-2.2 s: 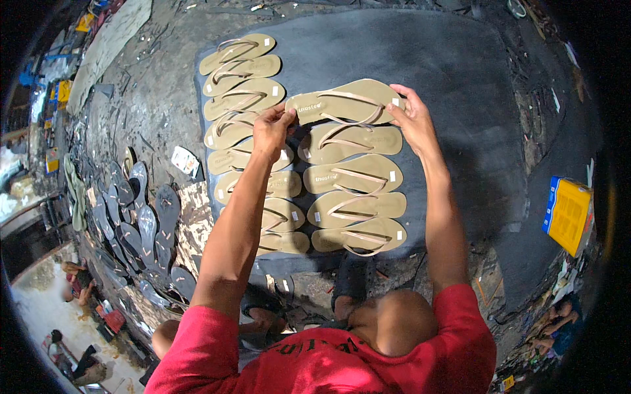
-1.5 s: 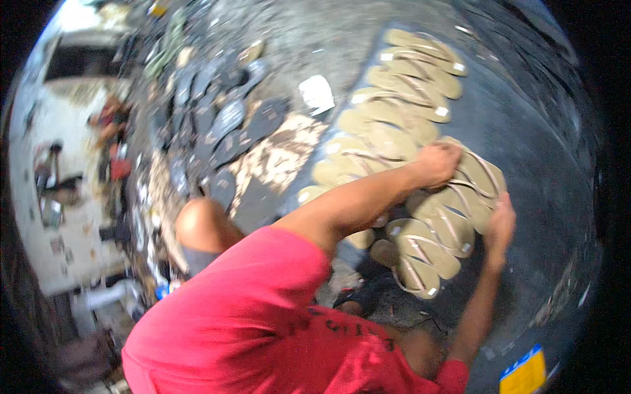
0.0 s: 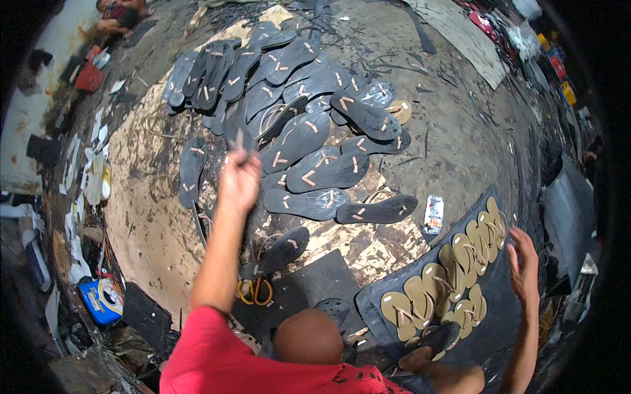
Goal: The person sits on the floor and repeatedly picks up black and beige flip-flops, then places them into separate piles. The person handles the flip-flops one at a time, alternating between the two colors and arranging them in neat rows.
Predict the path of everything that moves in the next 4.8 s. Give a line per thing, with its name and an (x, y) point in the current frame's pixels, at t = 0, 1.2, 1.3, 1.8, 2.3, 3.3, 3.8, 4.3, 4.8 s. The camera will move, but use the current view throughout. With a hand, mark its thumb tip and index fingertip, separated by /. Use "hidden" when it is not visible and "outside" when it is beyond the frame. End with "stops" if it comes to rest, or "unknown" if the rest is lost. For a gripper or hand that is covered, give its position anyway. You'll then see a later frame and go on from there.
beige flip-flop with black sole: (238, 126) (484, 292) stops
left hand: (239, 151)/(242, 150) (473, 272)/(469, 267) (471, 271)/(467, 267) (486, 282)/(486, 277) (359, 121)/(387, 102) (500, 257)/(495, 253) (484, 256)/(481, 250) (489, 275)/(486, 270) (370, 147)/(366, 136)
right hand: (511, 250)/(512, 231) (485, 307)/(486, 302) (485, 307)/(488, 302) (481, 310)/(483, 306) (485, 327)/(487, 323) (502, 306)/(503, 303) (492, 293)/(495, 288) (495, 296)/(492, 291) (482, 321)/(475, 323)

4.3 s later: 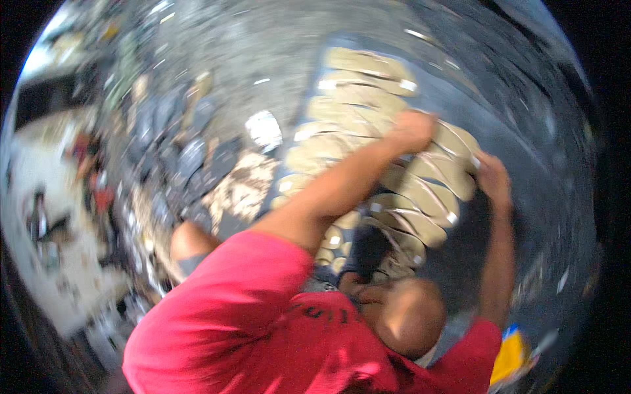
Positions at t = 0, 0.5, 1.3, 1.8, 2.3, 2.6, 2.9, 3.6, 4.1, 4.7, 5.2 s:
beige flip-flop with black sole: hidden hidden (184, 103) (172, 103) (379, 114) (465, 120) (451, 117) (461, 117) (388, 94) stops
beige flip-flop with black sole: hidden hidden hidden hidden hidden hidden hidden hidden (181, 171) (181, 171) (254, 291)
left hand: (428, 141)/(425, 134) (185, 139)/(181, 135) (168, 127)/(162, 124) (146, 125)/(150, 121) (320, 98)/(347, 98) (409, 93)/(408, 89) (410, 96)/(404, 92) (411, 113)/(418, 89) (308, 171)/(307, 171) (195, 172)/(188, 161) (223, 293)/(248, 265)
right hand: (478, 165)/(472, 157) (466, 213)/(462, 218) (463, 313)/(484, 309) (391, 194)/(394, 174) (401, 159)/(411, 138) (501, 153)/(509, 143) (483, 133)/(489, 127) (488, 155)/(487, 143) (478, 260)/(495, 246) (394, 372)/(417, 368) (349, 341)/(363, 339)

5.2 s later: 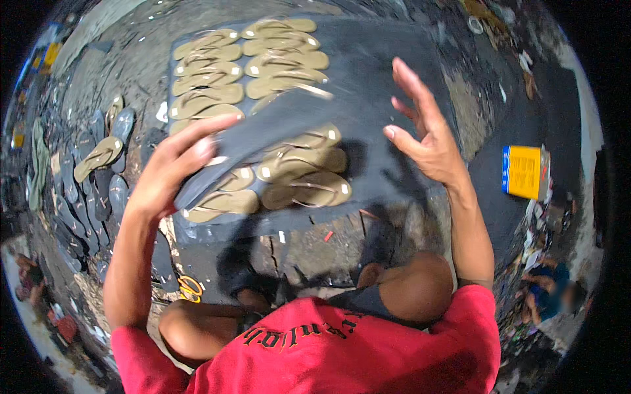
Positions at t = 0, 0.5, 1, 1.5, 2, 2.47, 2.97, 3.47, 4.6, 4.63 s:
beige flip-flop with black sole: (254, 143) (398, 170) (388, 181) stops
beige flip-flop with black sole: hidden hidden hidden hidden hidden hidden (96, 219) (101, 215) (404, 128) (401, 134)
left hand: (212, 147)/(231, 123) (361, 173)/(352, 171) (345, 191)/(338, 192) (345, 189)/(336, 191) (373, 204)/(377, 180) (131, 154)/(125, 147) (115, 211)/(107, 210) (105, 234)/(106, 243) (359, 126)/(359, 126) (357, 135)/(355, 135)
right hand: (401, 119)/(401, 77) (433, 169)/(430, 157) (417, 179)/(414, 170) (411, 177)/(411, 166) (414, 149)/(419, 139) (439, 207)/(444, 198) (467, 153)/(488, 146) (449, 77)/(455, 66) (435, 124)/(428, 116) (430, 128)/(425, 120)

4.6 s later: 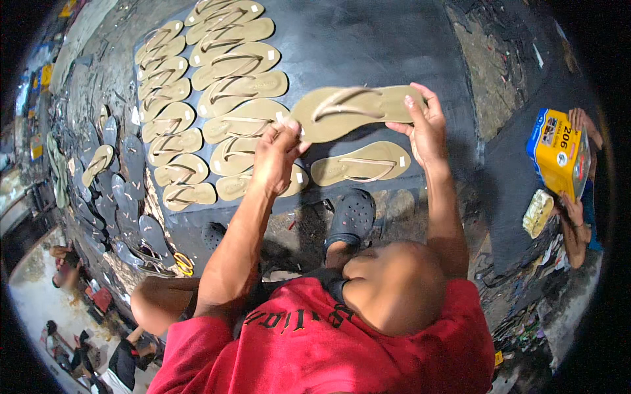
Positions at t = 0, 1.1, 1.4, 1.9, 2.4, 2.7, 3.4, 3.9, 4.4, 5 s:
beige flip-flop with black sole: (355, 111) (352, 132) stops
beige flip-flop with black sole: (154, 239) (154, 239) (154, 239) (161, 237) (64, 171) (204, 78) (346, 97) (356, 98) (350, 98) (350, 98)
left hand: (291, 119)/(296, 116) (199, 138)/(199, 125) (127, 226)/(121, 225) (171, 255)/(175, 255) (74, 198)/(85, 197) (169, 96)/(180, 94) (294, 115)/(286, 114) (319, 121)/(320, 103) (114, 167)/(112, 162) (115, 205)/(106, 202)
right hand: (412, 97)/(409, 84) (371, 87)/(370, 79) (383, 68)/(383, 61) (378, 79)/(384, 75) (353, 104)/(352, 92) (343, 115)/(353, 73) (384, 95)/(380, 79) (396, 104)/(391, 91) (418, 78)/(416, 80) (448, 41)/(472, 27)

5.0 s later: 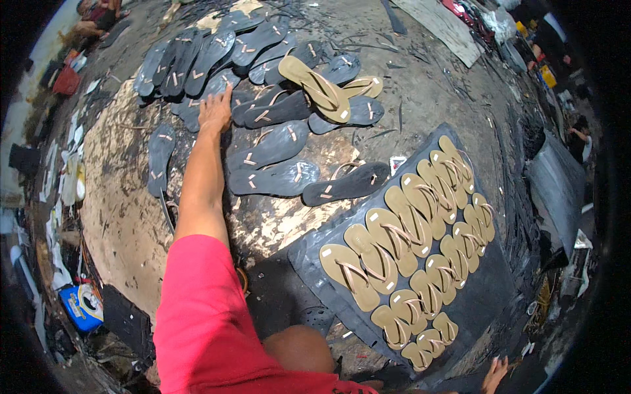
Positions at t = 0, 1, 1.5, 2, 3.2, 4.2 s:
beige flip-flop with black sole: (212, 94) (474, 319) (457, 314) stops
beige flip-flop with black sole: (346, 184) (346, 184) (353, 180) (360, 176) (490, 324) (466, 298)
left hand: (226, 110)/(226, 90) (457, 299)/(457, 289) (442, 297)/(440, 290) (381, 189)/(379, 167) (500, 312)/(494, 305) (455, 280)/(451, 274)
right hand: (497, 358)/(502, 356) (480, 329)/(484, 322) (458, 322)/(463, 316) (451, 351)/(452, 349) (495, 326)/(497, 316) (468, 310)/(474, 304)

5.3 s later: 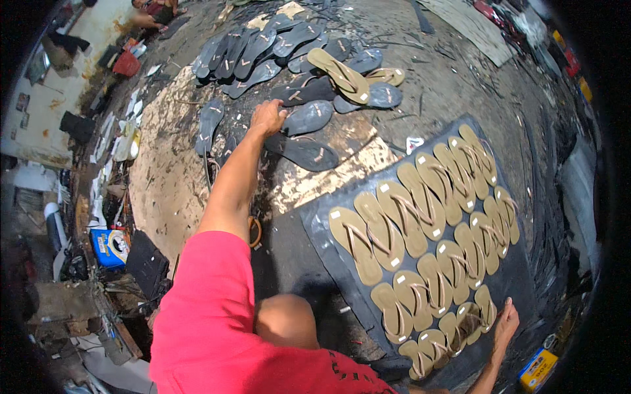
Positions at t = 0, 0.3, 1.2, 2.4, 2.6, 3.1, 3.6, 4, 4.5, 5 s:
beige flip-flop with black sole: (338, 75) (338, 75) (338, 75) (338, 75) (338, 75) (338, 75) (339, 77) (452, 139) (463, 271) (471, 297)
beige flip-flop with black sole: (251, 78) (251, 78) (379, 103) (500, 297) stops
beige flip-flop with black sole: (306, 93) (306, 93) (306, 93) (306, 93) (306, 93) (306, 93) (374, 93) (454, 105) (435, 194) (495, 276)
left hand: (288, 113)/(283, 103) (273, 97)/(258, 91) (370, 143)/(380, 139) (483, 274)/(479, 267) (483, 274)/(481, 269) (488, 208)/(495, 195) (344, 87)/(355, 79) (424, 137)/(435, 129) (455, 176)/(459, 184) (513, 241)/(506, 245)
right hand: (508, 305)/(505, 310) (529, 322)/(532, 321) (421, 199)/(415, 143) (497, 311)/(501, 307) (494, 313)/(504, 308) (510, 321)/(511, 317) (508, 360)/(517, 357) (506, 225)/(517, 198) (483, 253)/(480, 242) (510, 311)/(515, 298)

